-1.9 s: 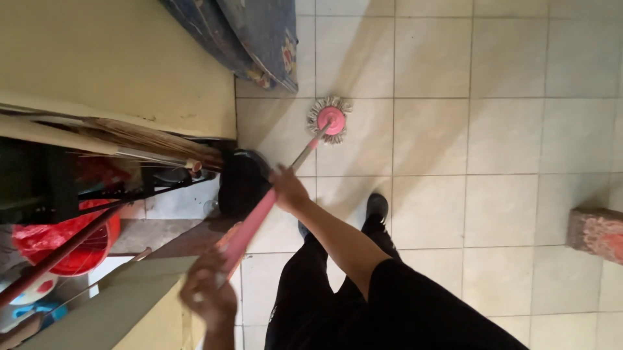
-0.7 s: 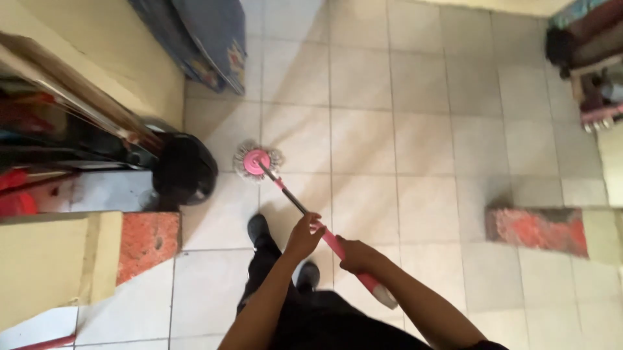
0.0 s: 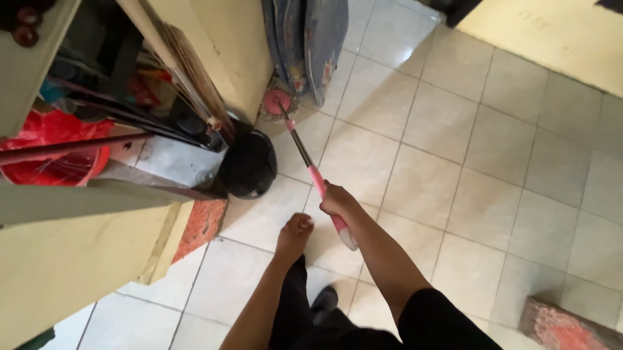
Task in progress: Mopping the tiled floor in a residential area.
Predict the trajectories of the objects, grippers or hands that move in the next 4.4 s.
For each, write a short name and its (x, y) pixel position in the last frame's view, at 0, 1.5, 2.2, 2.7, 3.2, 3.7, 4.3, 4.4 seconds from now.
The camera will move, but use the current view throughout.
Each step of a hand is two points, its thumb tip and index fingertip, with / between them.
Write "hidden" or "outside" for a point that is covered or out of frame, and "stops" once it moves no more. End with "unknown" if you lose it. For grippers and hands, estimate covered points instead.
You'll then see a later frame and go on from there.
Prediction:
pink spin mop: (306, 159) (303, 253) (310, 240) (306, 337) (289, 337) (242, 303) (238, 340) (239, 317)
left hand: (312, 228)/(310, 222) (264, 292)/(264, 286) (261, 315)/(262, 308) (291, 347)/(291, 339) outside outside outside outside
right hand: (327, 208)/(326, 181) (326, 328)/(330, 295) (317, 291)/(325, 263) outside outside outside/(259, 329) outside outside/(255, 347)

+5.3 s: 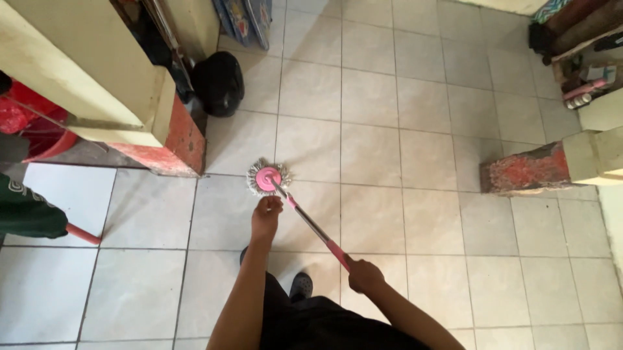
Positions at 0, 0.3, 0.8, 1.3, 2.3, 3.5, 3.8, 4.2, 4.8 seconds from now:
pink spin mop: (315, 228) (314, 213) (305, 125) (307, 118) (318, 181) (320, 170) (324, 226) (318, 185) (315, 112)
left hand: (278, 204)/(278, 199) (277, 200)/(276, 198) (266, 170)/(266, 169) (272, 169)/(272, 167) (275, 192)/(277, 189) (288, 177)/(288, 175) (282, 206)/(284, 203) (278, 207)/(280, 204) (295, 177)/(294, 176)
right hand: (355, 276)/(345, 251) (345, 255)/(337, 233) (319, 155)/(318, 142) (327, 168)/(333, 149) (341, 246)/(348, 229) (335, 231)/(343, 213) (347, 303)/(353, 277) (333, 247)/(341, 226) (321, 161)/(329, 148)

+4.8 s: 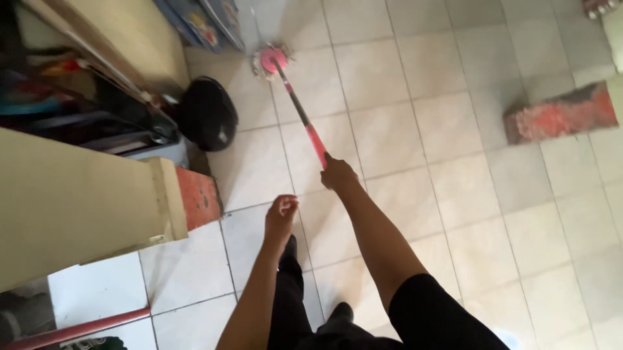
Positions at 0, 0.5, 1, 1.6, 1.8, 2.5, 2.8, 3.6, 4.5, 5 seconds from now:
pink spin mop: (302, 115) (349, 221) (406, 332) (349, 190) (334, 134) (347, 163) (381, 227) (386, 192) (361, 77) (392, 184)
left hand: (298, 205)/(295, 201) (351, 264)/(351, 257) (400, 320)/(396, 316) (345, 251)/(344, 247) (331, 227)/(330, 222) (323, 219)/(322, 216) (345, 239)/(344, 232) (367, 239)/(366, 235) (343, 193)/(342, 190) (355, 221)/(353, 216)
right hand: (322, 173)/(328, 153) (380, 293)/(382, 265) outside (374, 252)/(378, 229) (357, 189)/(362, 169) (372, 213)/(375, 192) (412, 295)/(415, 267) (417, 262)/(420, 237) (382, 135)/(388, 113) (420, 251)/(425, 226)

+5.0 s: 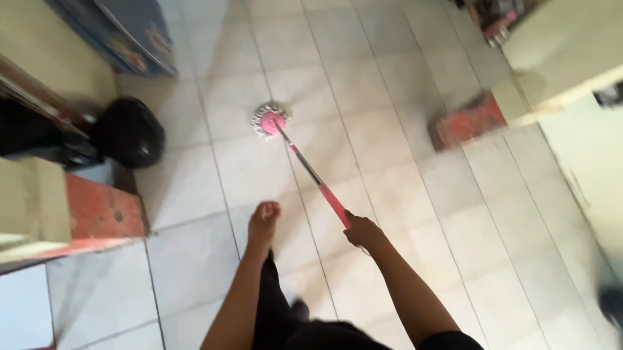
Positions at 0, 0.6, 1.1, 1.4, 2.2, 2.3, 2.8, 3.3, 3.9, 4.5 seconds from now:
pink spin mop: (314, 176) (330, 244) (313, 142) (299, 88) (343, 147) (356, 173) (383, 250) (351, 171) (321, 81) (377, 181)
left hand: (278, 210)/(277, 206) (303, 229)/(302, 224) (292, 183)/(291, 182) (289, 153)/(288, 151) (312, 169)/(311, 166) (323, 185)/(321, 183) (351, 234)/(349, 229) (331, 209)/(330, 206) (323, 180)/(321, 180) (368, 203)/(366, 201)
right hand: (346, 233)/(349, 210) (369, 312)/(368, 282) (343, 196)/(346, 178) (324, 129)/(324, 113) (374, 195)/(372, 174) (391, 227)/(386, 203) (427, 323)/(424, 291) (384, 223)/(383, 201) (344, 121)/(346, 105) (415, 241)/(413, 216)

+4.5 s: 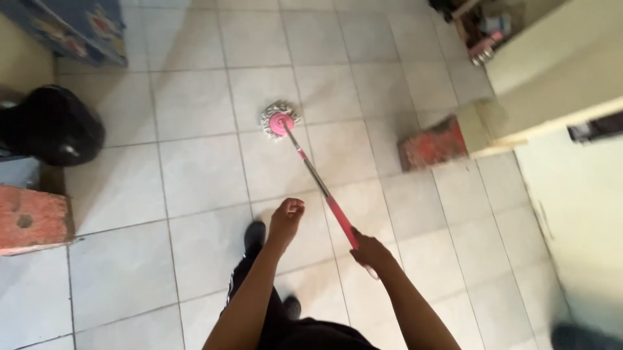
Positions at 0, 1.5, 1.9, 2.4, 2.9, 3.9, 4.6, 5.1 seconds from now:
pink spin mop: (323, 188) (323, 106) (324, 119) (386, 231) (431, 282) (373, 176) (466, 295) (447, 279)
left hand: (303, 208)/(302, 206) (305, 165)/(302, 164) (310, 170)/(308, 169) (366, 240)/(363, 236) (454, 320)/(454, 309) (387, 214)/(389, 203) (483, 330)/(483, 312) (455, 308)/(459, 295)
right hand: (351, 251)/(356, 226) (342, 150)/(344, 132) (346, 165)/(347, 145) (421, 296)/(418, 266) outside/(501, 346) (424, 241)/(419, 216) outside/(539, 346) outside/(508, 327)

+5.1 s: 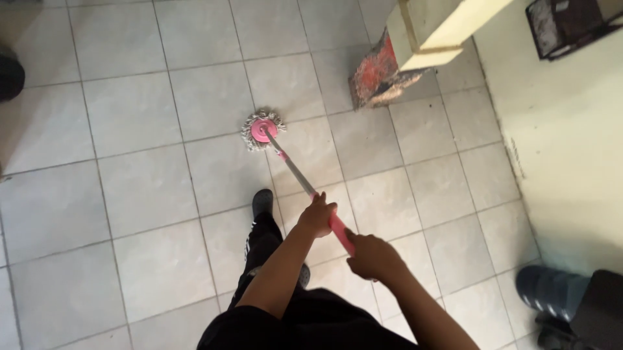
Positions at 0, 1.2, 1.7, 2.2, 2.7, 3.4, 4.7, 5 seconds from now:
pink spin mop: (309, 189) (254, 58) (339, 165) (329, 165) (284, 60) outside (370, 137) (346, 71)
left hand: (327, 224)/(335, 212) (282, 128)/(283, 105) (364, 224)/(371, 207) (355, 214)/(354, 202) (309, 111)/(312, 98) (276, 80)/(274, 72) (384, 177)/(397, 170) (368, 133)/(375, 110)
right hand: (353, 261)/(349, 230) (293, 122)/(289, 100) (393, 239)/(381, 208) (372, 237)/(362, 208) (317, 123)/(312, 98) (296, 34)/(293, 11) (426, 205)/(410, 173) (388, 138)/(377, 110)

